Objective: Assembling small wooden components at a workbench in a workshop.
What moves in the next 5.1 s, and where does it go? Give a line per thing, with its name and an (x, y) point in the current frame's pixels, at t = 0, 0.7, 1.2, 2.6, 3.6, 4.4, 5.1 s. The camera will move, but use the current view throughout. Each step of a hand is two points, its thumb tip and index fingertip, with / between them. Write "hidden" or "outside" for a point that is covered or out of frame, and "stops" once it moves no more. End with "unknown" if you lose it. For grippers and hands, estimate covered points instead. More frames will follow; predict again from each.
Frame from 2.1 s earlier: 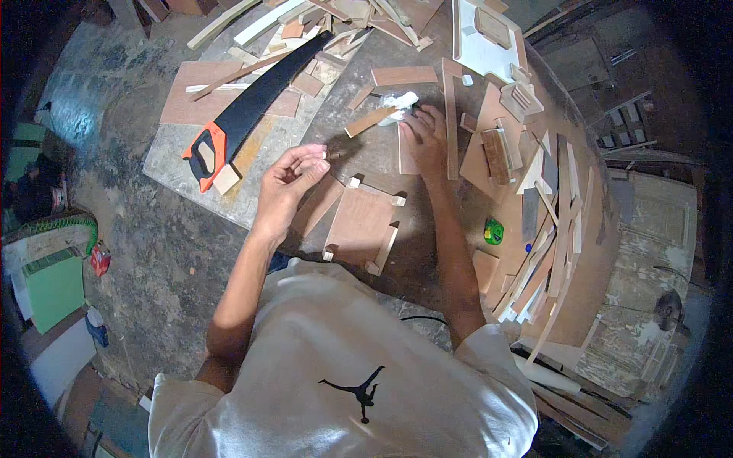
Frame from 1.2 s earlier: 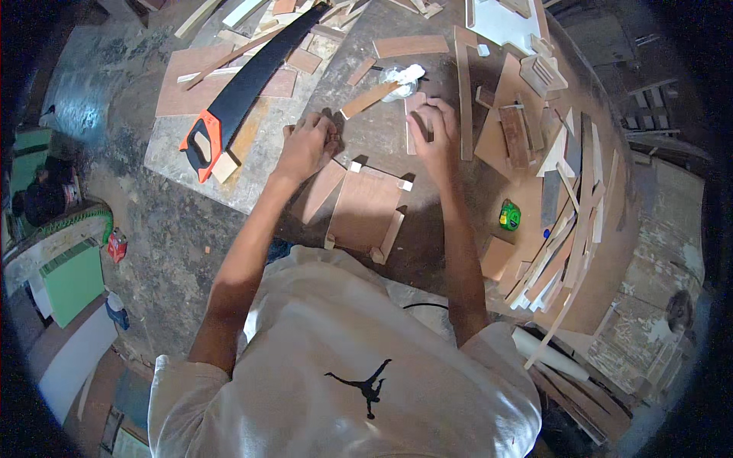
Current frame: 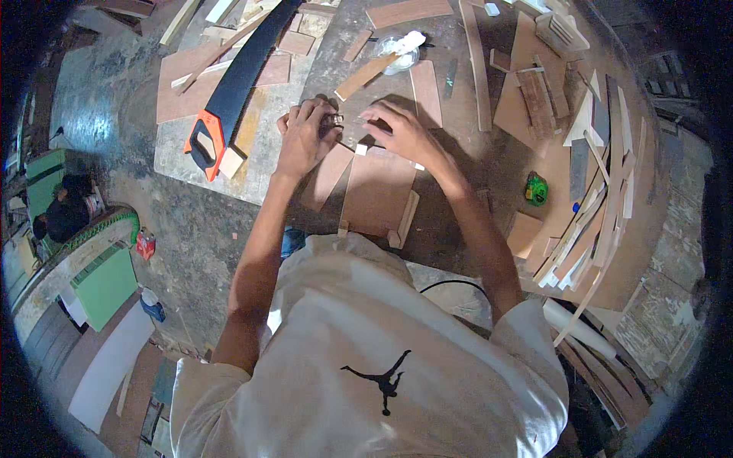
left hand: (336, 133)/(332, 109) (339, 133)/(333, 115) (340, 132)/(334, 117) (340, 132)/(334, 116) (333, 134)/(329, 116) (311, 124)/(304, 106) (167, 201)/(199, 159)
right hand: (368, 125)/(368, 113) (347, 125)/(344, 110) (347, 124)/(344, 108) (349, 125)/(352, 112) (347, 126)/(346, 111) (409, 123)/(408, 110) (279, 250)/(236, 238)

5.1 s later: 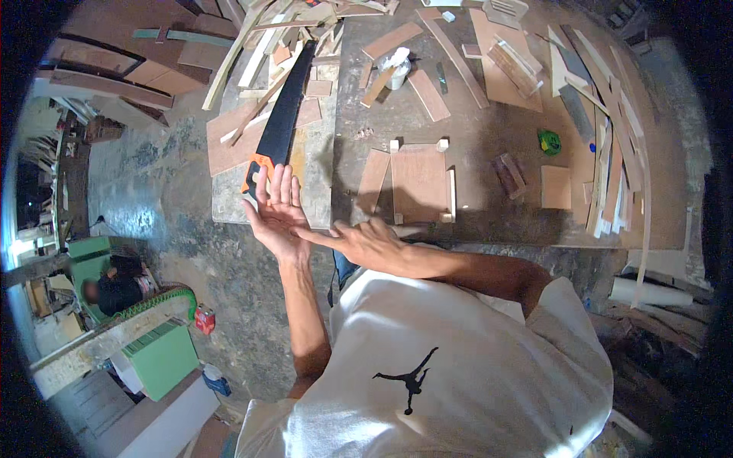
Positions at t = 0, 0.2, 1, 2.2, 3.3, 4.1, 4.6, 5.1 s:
small ridged wooden piece: (363, 134) (363, 134) (363, 134) (352, 149) (373, 167) (345, 154) (294, 140) (306, 141)
left hand: (238, 202)/(264, 168) (234, 212)/(255, 172) (311, 166)/(324, 147) (341, 165)/(334, 159) (361, 188)/(349, 168) (324, 167)/(322, 153) (279, 157)/(278, 143) (292, 157)/(289, 145)
right hand: (344, 245)/(303, 231) (328, 263)/(306, 237) (349, 260)/(335, 237) (414, 187)/(416, 174) (399, 171)/(396, 152) (409, 168)/(409, 163) (426, 99)/(432, 99) (437, 82)/(451, 66)

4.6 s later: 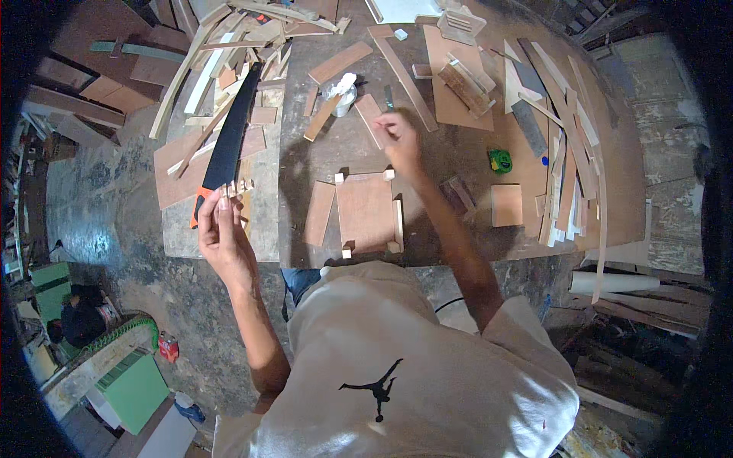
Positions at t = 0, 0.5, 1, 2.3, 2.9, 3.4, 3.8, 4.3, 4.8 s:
small ridged wooden piece: (236, 188) (246, 189) (240, 207) (215, 291) (221, 289) (223, 284) (224, 280) (229, 277) (227, 263)
small metal knife blade: (388, 97) (395, 105) (400, 111) (244, 275) (256, 279) (259, 276) (264, 273) (269, 280) (275, 263)
left hand: (222, 205)/(220, 190) (235, 205)/(232, 191) (232, 218)/(230, 203) (220, 290)/(197, 279) (227, 286)/(204, 277) (229, 284)/(207, 275) (230, 280)/(208, 273) (231, 278)/(210, 269) (220, 269)/(217, 240)
right hand: (373, 126)/(379, 126) (386, 102)/(401, 85) (397, 102)/(399, 95) (313, 255)/(283, 255) (324, 262)/(288, 281) (318, 263)/(286, 272) (326, 260)/(290, 276) (324, 268)/(299, 274) (324, 250)/(310, 242)

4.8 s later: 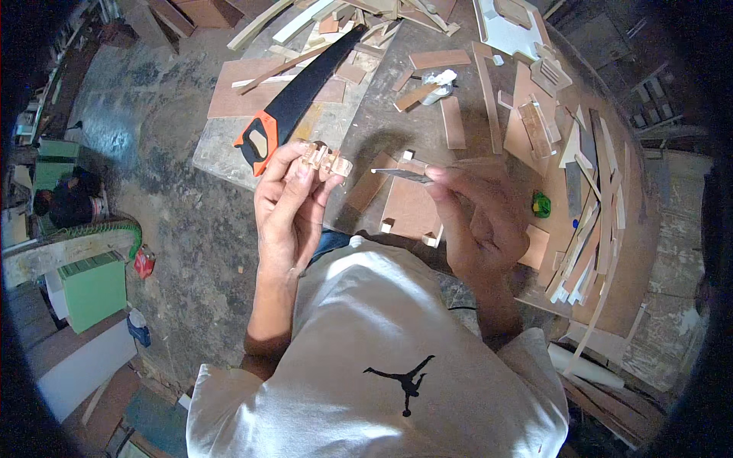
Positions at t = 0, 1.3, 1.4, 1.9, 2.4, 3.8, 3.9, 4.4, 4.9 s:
small ridged wooden piece: (328, 160) (360, 169) (361, 170) (365, 168) (363, 168) (364, 161) (356, 155) (364, 140) (364, 140)
small metal knife blade: (403, 174) (379, 184) (378, 184) (378, 182) (379, 190) (431, 158) (468, 128) hidden hidden
left hand: (298, 172)/(304, 144) (335, 188)/(322, 167) (337, 190)/(324, 169) (339, 188)/(329, 168) (339, 185)/(326, 164) (339, 179)/(329, 154) (334, 169)/(326, 148) (347, 148)/(343, 137) (347, 147)/(343, 135)
right hand: (428, 192)/(435, 174) (414, 216)/(402, 196) (411, 217)/(402, 196) (403, 217)/(401, 196) (409, 220)/(402, 200) (451, 180)/(458, 163) (475, 147)/(478, 137) (466, 113)/(463, 99) (469, 111)/(463, 96)

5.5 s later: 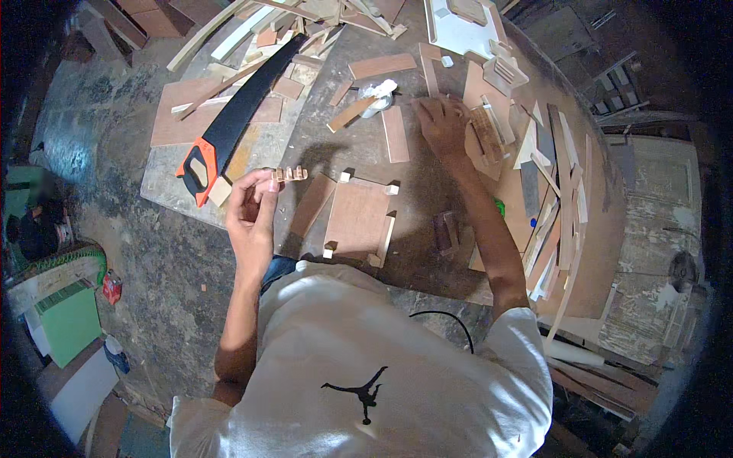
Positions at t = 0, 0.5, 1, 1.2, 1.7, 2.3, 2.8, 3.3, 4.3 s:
small ridged wooden piece: (290, 174) (277, 175) (261, 209) (262, 235) (264, 252) (268, 226) (272, 230) (316, 195) (290, 151)
left hand: (273, 186)/(268, 172) (256, 190)/(251, 173) (240, 225)/(226, 203) (239, 246)/(224, 235) (240, 253)/(240, 225) (251, 227)/(256, 204) (266, 230)/(263, 206) (291, 205)/(287, 186) (273, 158)/(276, 148)
right hand: (423, 115)/(418, 103) (433, 76)/(436, 76) (311, 208)/(303, 179) (296, 243)/(291, 220) (291, 270)/(295, 262) (294, 248)/(299, 236) (300, 260)/(298, 251) (337, 217)/(343, 198) (397, 152)/(389, 156)

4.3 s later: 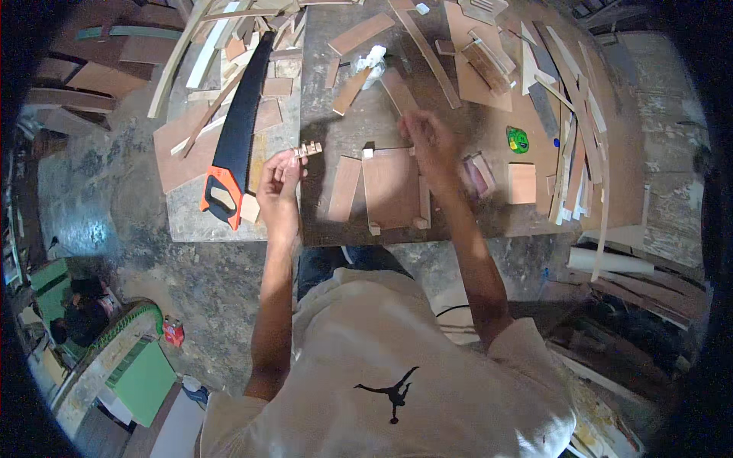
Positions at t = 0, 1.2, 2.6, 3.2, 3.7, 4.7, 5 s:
small ridged wooden piece: (307, 150) (354, 112) (357, 280) (343, 282) (332, 278) (304, 214) (284, 197)
left hand: (293, 163)/(292, 152) (347, 115)/(348, 110) (300, 287)/(330, 331) (286, 291)/(320, 333) (275, 287)/(311, 330) (274, 224)/(293, 262) (261, 213)/(270, 240)
right hand: (411, 117)/(404, 123) (392, 71)/(390, 49) (459, 256)/(406, 267) (440, 255)/(379, 273) (435, 250)/(375, 273) (417, 83)/(406, 59) (390, 80)/(379, 56)

